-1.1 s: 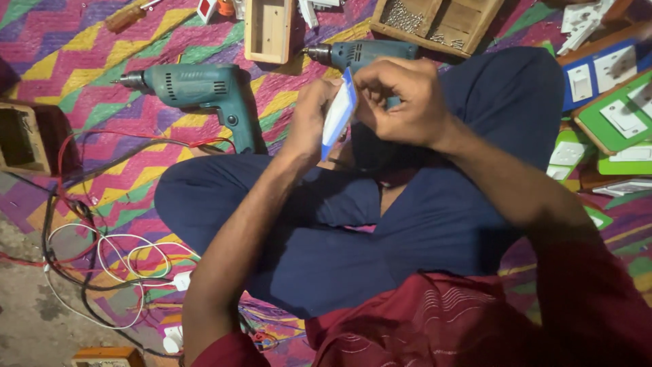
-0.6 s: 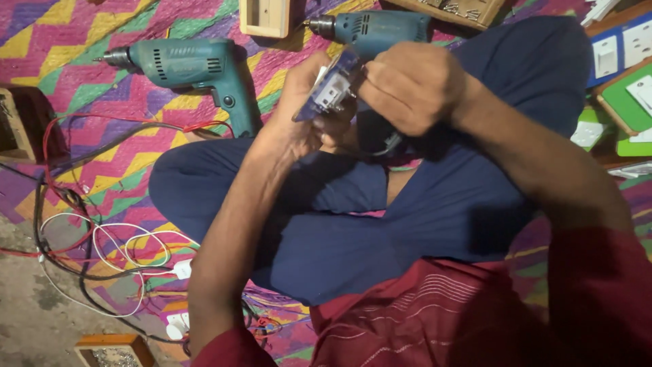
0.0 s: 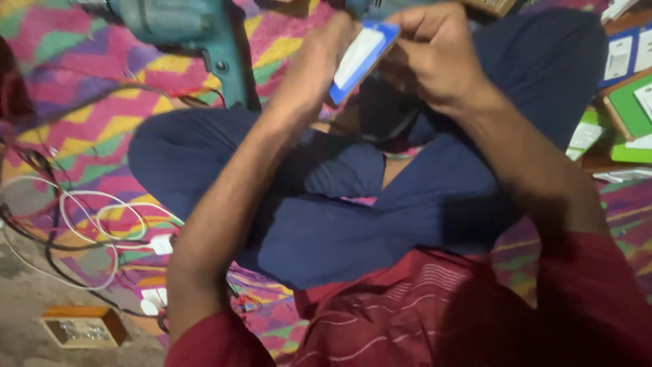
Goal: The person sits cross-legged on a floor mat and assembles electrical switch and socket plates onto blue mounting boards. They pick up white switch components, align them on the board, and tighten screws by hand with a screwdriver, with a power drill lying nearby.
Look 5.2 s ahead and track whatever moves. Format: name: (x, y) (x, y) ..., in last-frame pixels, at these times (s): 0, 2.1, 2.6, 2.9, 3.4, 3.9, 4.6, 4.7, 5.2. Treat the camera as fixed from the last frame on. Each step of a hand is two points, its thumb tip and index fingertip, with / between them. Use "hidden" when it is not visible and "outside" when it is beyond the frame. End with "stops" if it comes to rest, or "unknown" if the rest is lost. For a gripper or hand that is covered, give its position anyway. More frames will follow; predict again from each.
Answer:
blue board with white switch and socket: (362, 59) (350, 59) (347, 50) (322, 29) outside outside outside outside outside
left hand: (341, 25)/(358, 54) (348, 32)/(352, 69) (342, 26)/(349, 61) outside outside outside outside outside outside
right hand: (376, 41)/(374, 45) (399, 57)/(407, 72) (401, 39)/(410, 43) outside outside outside outside outside outside

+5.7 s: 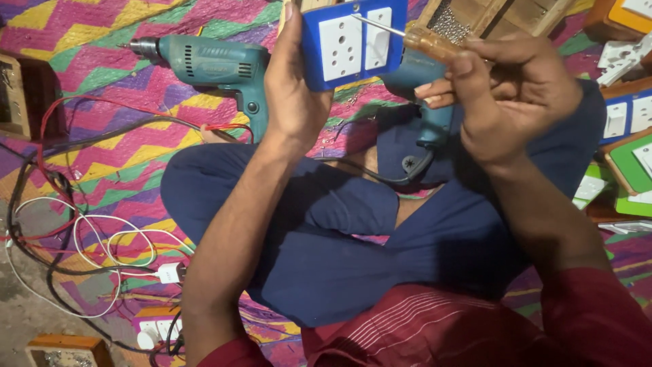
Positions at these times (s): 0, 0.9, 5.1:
blue board with white switch and socket: (354, 43) (355, 42) (317, 71)
amber-handled screwdriver: (424, 41) (413, 56) hidden
left hand: (288, 18)/outside (293, 17)/(332, 8) (294, 39)/(295, 57)
right hand: (470, 52)/(475, 47) (451, 64)/(457, 66) unknown

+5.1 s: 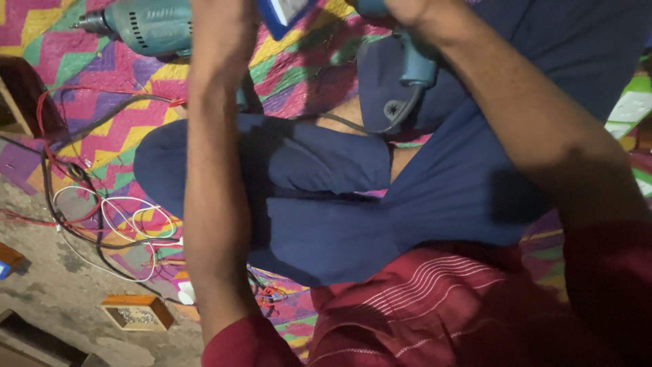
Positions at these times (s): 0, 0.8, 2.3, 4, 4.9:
blue board with white switch and socket: (286, 13) (334, 12) outside (250, 23) outside
left hand: outside/(257, 1) outside outside (137, 63)/outside outside

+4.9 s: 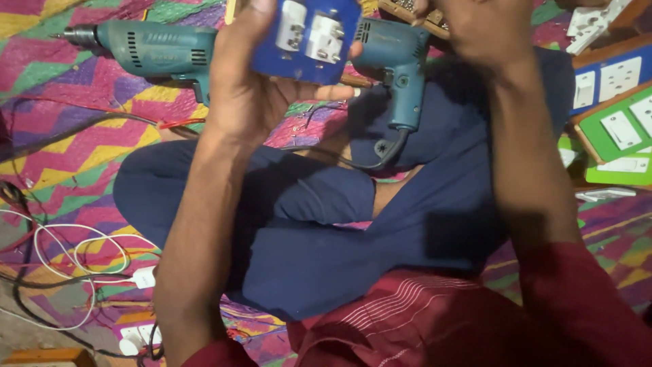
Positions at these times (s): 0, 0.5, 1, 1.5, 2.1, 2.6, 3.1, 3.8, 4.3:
blue board with white switch and socket: (308, 35) (316, 23) (318, 15) (306, 17) (311, 18) (318, 20) (338, 22) stops
left hand: outside (286, 27)/(339, 19) (351, 40)/(341, 13) (341, 31)/(336, 19) (346, 38)/(341, 23) (347, 31)/(342, 23) (364, 44)/(359, 19) (362, 49)/(361, 28) (356, 43)/(356, 38)
right hand: outside outside/(372, 2) (369, 1)/(377, 0) (356, 10)/(362, 7) (365, 13)/(367, 3) (397, 8)/(397, 10) (378, 20)/(385, 10) (378, 31)/(385, 21) (393, 36)/(389, 20)

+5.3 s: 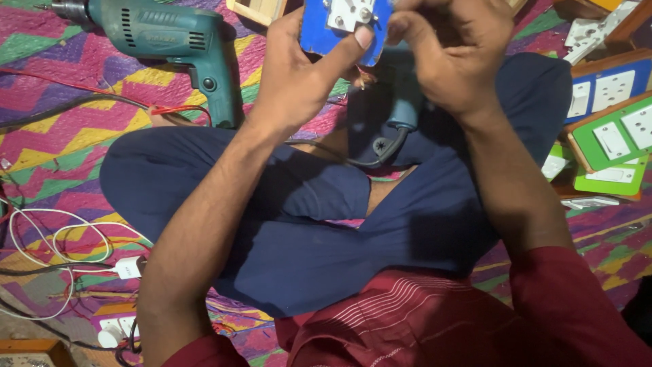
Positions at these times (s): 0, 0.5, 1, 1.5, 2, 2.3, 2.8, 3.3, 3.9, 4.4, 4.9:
left hand: (365, 37)/(364, 29) (364, 33)/(363, 24) (365, 33)/(363, 23) (360, 29)/(360, 17) (361, 32)/(360, 21) (361, 28)/(360, 14) (360, 32)/(359, 16) (362, 41)/(364, 14) (368, 47)/(370, 23) (370, 50)/(371, 28) (359, 40)/(364, 23)
right hand: (401, 11)/(402, 10) (397, 25)/(400, 11) (397, 19)/(400, 15) (394, 18)/(391, 4) (399, 14)/(401, 1) (399, 8)/(396, 1) (393, 11)/(397, 0) (377, 27)/(382, 13) (383, 31)/(391, 15) (379, 30)/(392, 19) (391, 46)/(394, 14)

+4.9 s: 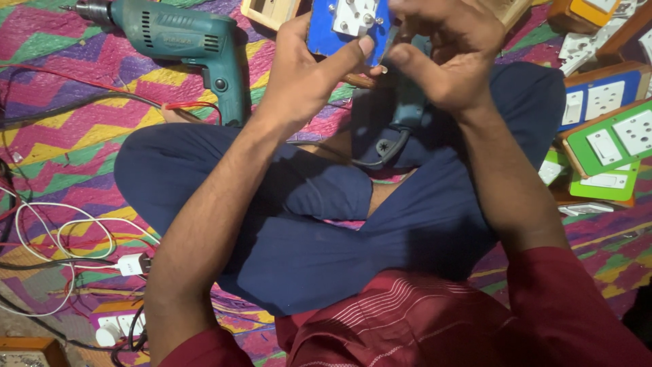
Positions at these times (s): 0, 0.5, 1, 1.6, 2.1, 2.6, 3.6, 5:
blue board with white switch and socket: (350, 16) (345, 14) (336, 12) (386, 27) (349, 20) (347, 27) (341, 23) (359, 26)
left hand: (366, 43)/(371, 29) (363, 40)/(363, 29) (354, 36)/(352, 25) (353, 62)/(370, 14) (359, 37)/(353, 16) (367, 40)/(359, 22) (349, 53)/(346, 19) (368, 54)/(364, 30)
right hand: (396, 50)/(400, 20) (454, 41)/(399, 27) (467, 37)/(400, 57) outside/(390, 48) (385, 24)/(382, 18) (388, 26)/(384, 28) unknown

